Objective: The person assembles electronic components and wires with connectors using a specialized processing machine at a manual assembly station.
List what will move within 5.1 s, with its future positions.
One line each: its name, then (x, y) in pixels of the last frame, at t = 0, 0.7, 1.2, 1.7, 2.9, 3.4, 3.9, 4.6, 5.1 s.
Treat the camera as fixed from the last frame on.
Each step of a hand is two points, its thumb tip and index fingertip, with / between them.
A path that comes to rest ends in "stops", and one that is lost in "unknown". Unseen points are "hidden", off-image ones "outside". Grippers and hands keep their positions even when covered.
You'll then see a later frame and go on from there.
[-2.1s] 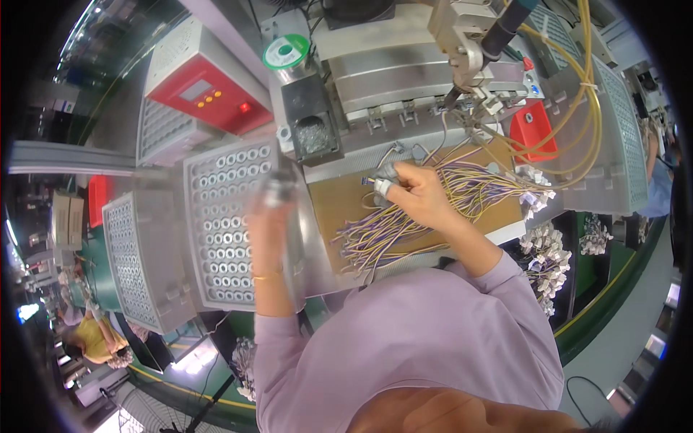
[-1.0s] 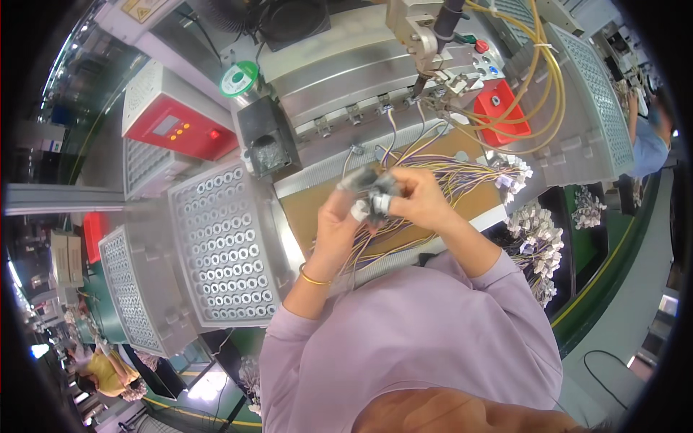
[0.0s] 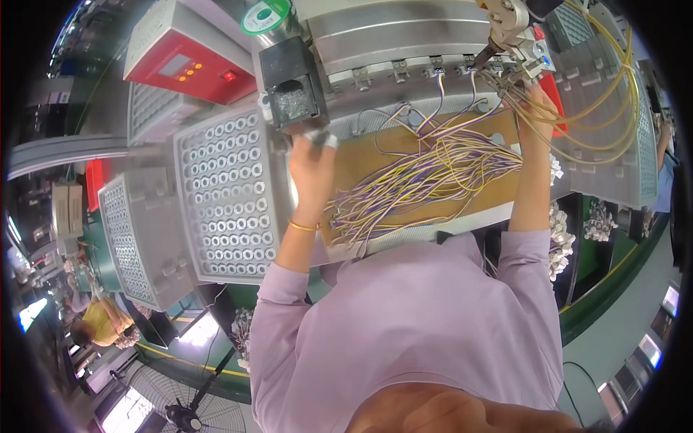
yellow and purple wire lead: (363, 150) (335, 179) (348, 175) (367, 163) (383, 177) (385, 181) (429, 125) (377, 114) (376, 113)
small round metal component: hidden hidden hidden (281, 151) (361, 181) (365, 180) (421, 98) (366, 81) (362, 82)
left hand: (332, 143)/(328, 135) (323, 184)/(321, 168) (200, 139)/(187, 146) (275, 157)/(275, 140) (363, 193)/(359, 159) (356, 179)/(360, 162) (393, 177)/(394, 160) (367, 181)/(370, 170) (347, 172)/(348, 156)
right hand: (530, 87)/(523, 87) (353, 182)/(345, 171) (352, 177)/(348, 169) (370, 166)/(368, 160) (386, 178)/(387, 173) (379, 184)/(378, 179) (411, 109)/(416, 109) (378, 88)/(378, 102) (388, 178)/(374, 159)

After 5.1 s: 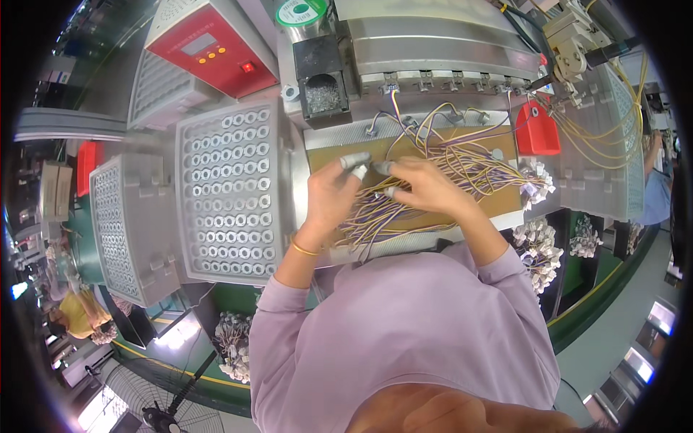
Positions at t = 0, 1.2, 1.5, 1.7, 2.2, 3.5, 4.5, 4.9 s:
yellow and purple wire lead: (381, 178) (381, 161) (385, 163) (394, 169) (417, 172) (429, 122) (428, 116) (428, 116)
small round metal component: hidden (213, 129) (353, 162) (374, 167) (400, 169) (429, 84) stops
yellow and purple wire lead: hidden hidden hidden hidden hidden hidden (357, 179) (393, 165)
small round metal component: hidden hidden hidden hidden hidden hidden (260, 115) (240, 124)
left hand: (360, 174)/(362, 159) (230, 128)/(223, 120) (352, 174)/(346, 149) (370, 182)/(365, 152) (378, 182)/(376, 158) (361, 186)/(371, 174) (332, 185)/(334, 165) (259, 125)/(253, 117)
right hand: (398, 183)/(387, 163) (383, 165)/(380, 162) (383, 166)/(386, 167) (390, 168)/(393, 170) (396, 178)/(406, 172) (431, 96)/(426, 101) (371, 184)/(364, 171) (397, 167)/(396, 163)

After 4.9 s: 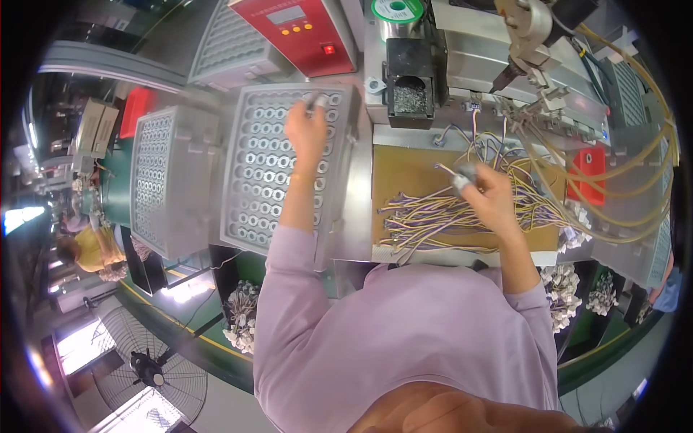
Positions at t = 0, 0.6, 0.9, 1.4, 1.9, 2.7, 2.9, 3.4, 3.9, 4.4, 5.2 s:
yellow and purple wire lead: (457, 179) (455, 178) (468, 187) (474, 185) (533, 162) (532, 146) stops
small round metal component: (313, 102) (416, 167) (447, 180) (458, 177) (534, 141) (534, 118) stops
yellow and purple wire lead: hidden hidden hidden hidden hidden (444, 165) (423, 178) (458, 185) (459, 184) (465, 189) (470, 200)
small round metal component: hidden hidden hidden hidden hidden hidden hidden (309, 97) (437, 174) (446, 185) (457, 194)
left hand: (331, 107)/(326, 98) (409, 173)/(409, 149) (439, 191)/(441, 161) (444, 178)/(453, 160) (439, 181)/(443, 165) (390, 172)/(396, 158) (397, 168)/(400, 151) (313, 100)/(301, 93) (434, 187)/(435, 155) (443, 201)/(446, 166) (448, 200)/(456, 173)
right hand: (459, 182)/(459, 178) (449, 181)/(450, 179) (457, 185)/(458, 185) (461, 186)/(456, 179) (530, 146)/(530, 152) (509, 168)/(512, 176) (442, 184)/(444, 179) (459, 189)/(454, 181) (458, 183)/(459, 182) (464, 187)/(466, 187) (472, 201)/(472, 194)

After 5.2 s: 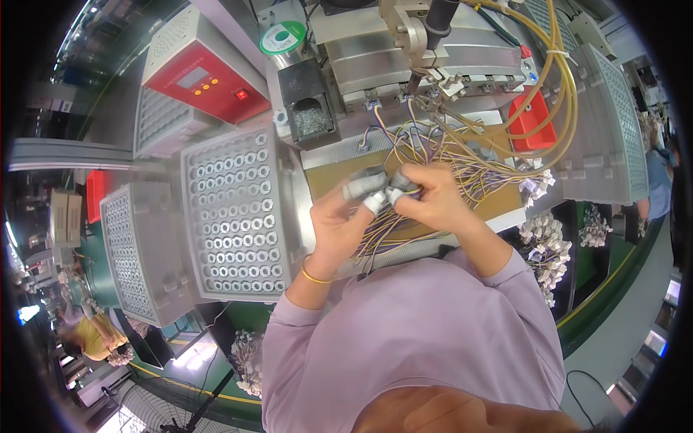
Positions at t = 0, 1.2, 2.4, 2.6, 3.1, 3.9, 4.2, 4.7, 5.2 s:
yellow and purple wire lead: (398, 194) (463, 129) hidden hidden hidden hidden hidden hidden hidden
yellow and purple wire lead: hidden (379, 175) (386, 177) (390, 183) (401, 186) (409, 188) (418, 182) (483, 140) (477, 130)
small round metal component: hidden hidden (333, 175) (366, 181) (381, 188) (390, 185) (396, 179) hidden hidden
left hand: (377, 201)/(375, 174) (335, 190)/(338, 176) (326, 186)/(319, 164) (367, 193)/(361, 164) (380, 202)/(376, 170) (380, 187)/(383, 170) (389, 178)/(395, 157) (405, 195)/(408, 180) (376, 190)/(380, 178)
right hand: (401, 194)/(399, 187) (476, 99)/(469, 102) (386, 179)/(386, 176) (388, 183)/(388, 182) (397, 186)/(401, 184) (408, 189)/(412, 187) (406, 180)/(402, 176) (498, 109)/(496, 111) (497, 100)/(490, 105)

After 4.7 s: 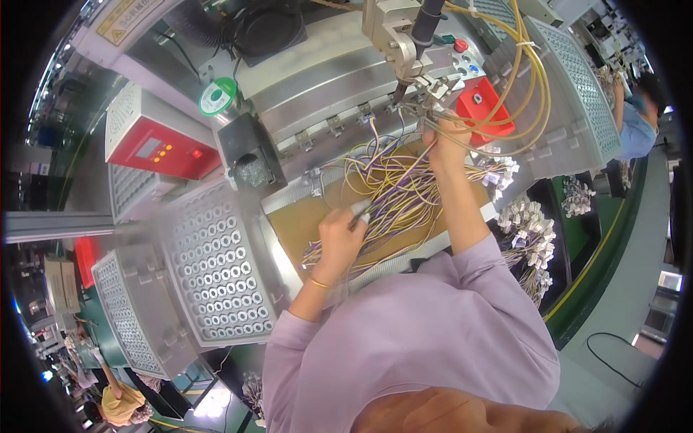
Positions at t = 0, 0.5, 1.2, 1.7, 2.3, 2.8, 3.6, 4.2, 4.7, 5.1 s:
yellow and purple wire lead: (428, 149) (421, 140) hidden hidden hidden (428, 124) stops
yellow and purple wire lead: hidden (357, 206) (304, 228) (287, 248) (326, 220) (333, 222) (360, 213) (447, 149) (446, 143) (445, 142)
small round metal component: hidden hidden hidden hidden (181, 234) (317, 220) (338, 215) hidden hidden hidden
left hand: (364, 220)/(364, 204) (335, 221)/(336, 209) (282, 243)/(281, 229) (246, 236)/(247, 228) (192, 236)/(180, 228) (321, 231)/(310, 205) (326, 214)/(331, 196) (357, 219)/(355, 206) (358, 217)/(360, 205) (345, 228)/(346, 215)
right hand: (439, 113)/(438, 115) (438, 104)/(432, 111) (334, 217)/(322, 211) (310, 240)/(311, 239) (330, 220)/(314, 213) (340, 217)/(340, 215) (349, 213)/(345, 211) (460, 107)/(458, 112) (455, 95)/(450, 96) (458, 93)/(453, 97)

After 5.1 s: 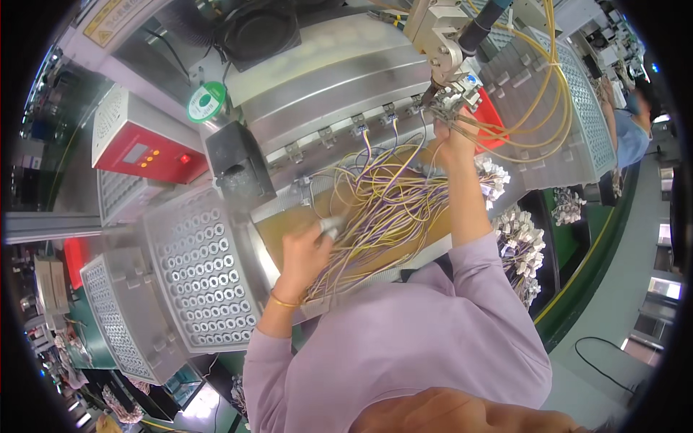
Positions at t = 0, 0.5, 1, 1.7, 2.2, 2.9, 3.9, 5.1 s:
yellow and purple wire lead: (437, 152) hidden hidden hidden (416, 138) (416, 138) hidden hidden
yellow and purple wire lead: hidden (319, 215) (293, 231) (299, 226) (308, 239) (334, 188) (306, 184) (306, 184)
small round metal component: hidden hidden hidden (263, 234) (291, 244) (315, 175) (294, 153) (294, 153)
yellow and purple wire lead: hidden hidden hidden hidden hidden hidden (293, 238) (309, 230)
left hand: (334, 237)/(335, 223) (279, 240)/(281, 228) (237, 232)/(227, 217) (269, 237)/(260, 216) (304, 249)/(292, 223) (298, 231)/(293, 208) (263, 249)/(267, 230) (287, 244)/(278, 217)
right hand: (453, 101)/(447, 105) (369, 213)/(363, 199) (304, 230)/(302, 225) (309, 225)/(306, 220) (316, 234)/(317, 232) (327, 183)/(321, 180) (297, 244)/(299, 235) (305, 229)/(304, 229)

